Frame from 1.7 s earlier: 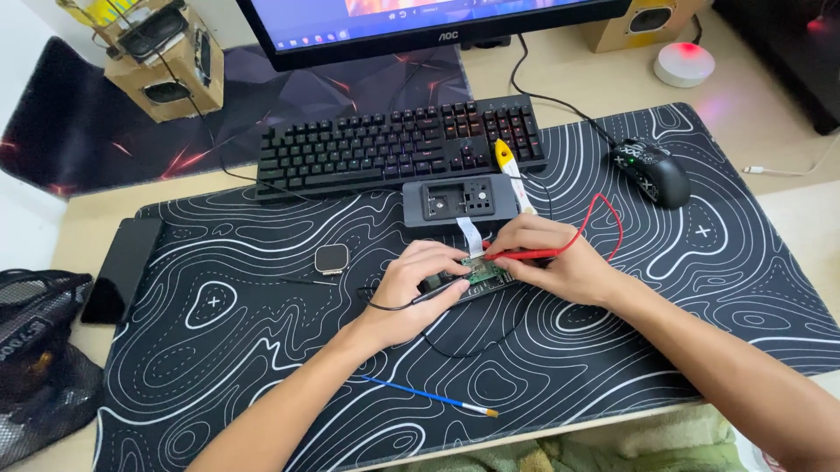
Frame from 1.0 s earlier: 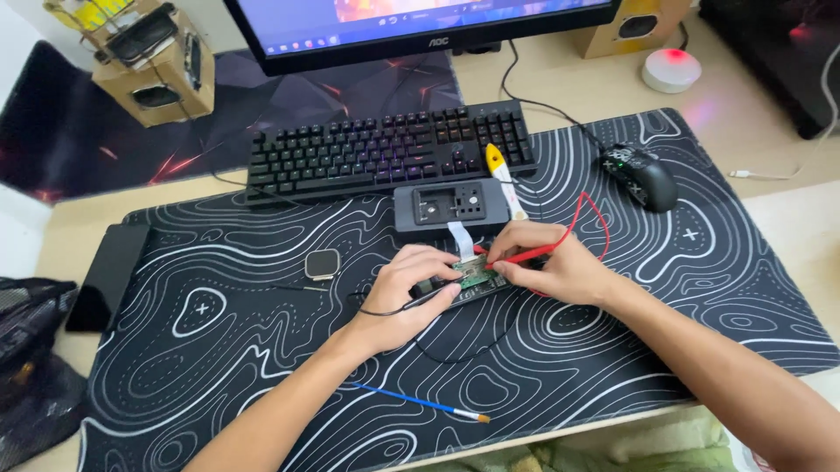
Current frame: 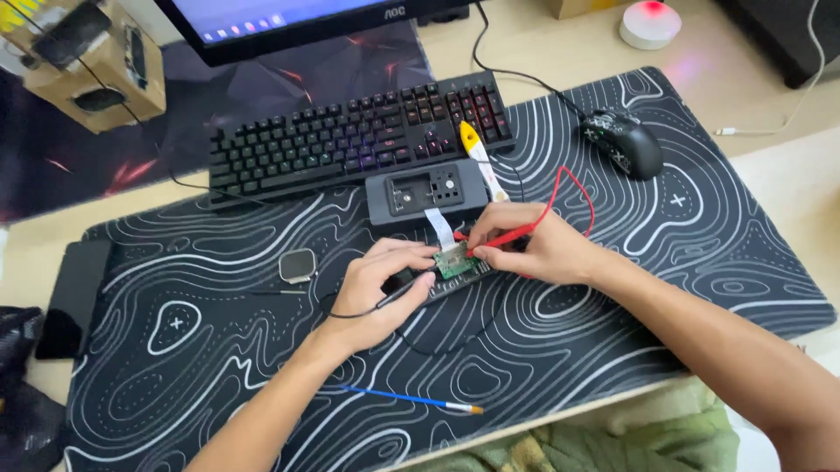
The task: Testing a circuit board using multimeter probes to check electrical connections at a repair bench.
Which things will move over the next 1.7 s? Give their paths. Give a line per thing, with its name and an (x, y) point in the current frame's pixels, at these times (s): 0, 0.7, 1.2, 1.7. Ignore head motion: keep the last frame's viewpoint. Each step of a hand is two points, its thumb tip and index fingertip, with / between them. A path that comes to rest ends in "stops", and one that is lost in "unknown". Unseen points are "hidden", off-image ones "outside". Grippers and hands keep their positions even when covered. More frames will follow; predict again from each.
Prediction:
red multimeter probe: (505, 237) (509, 236) (507, 231) (531, 256)
right hand: (472, 249)/(468, 246) (475, 248)/(470, 248) (473, 245)/(470, 244) (567, 181)/(572, 179)

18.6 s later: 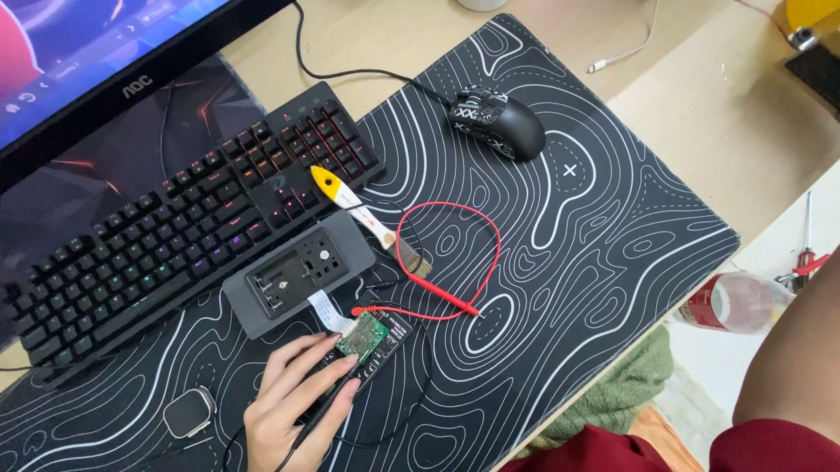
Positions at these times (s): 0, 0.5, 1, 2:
cardboard box device with black panel: (818, 73) (818, 73) (800, 55) (736, 16)

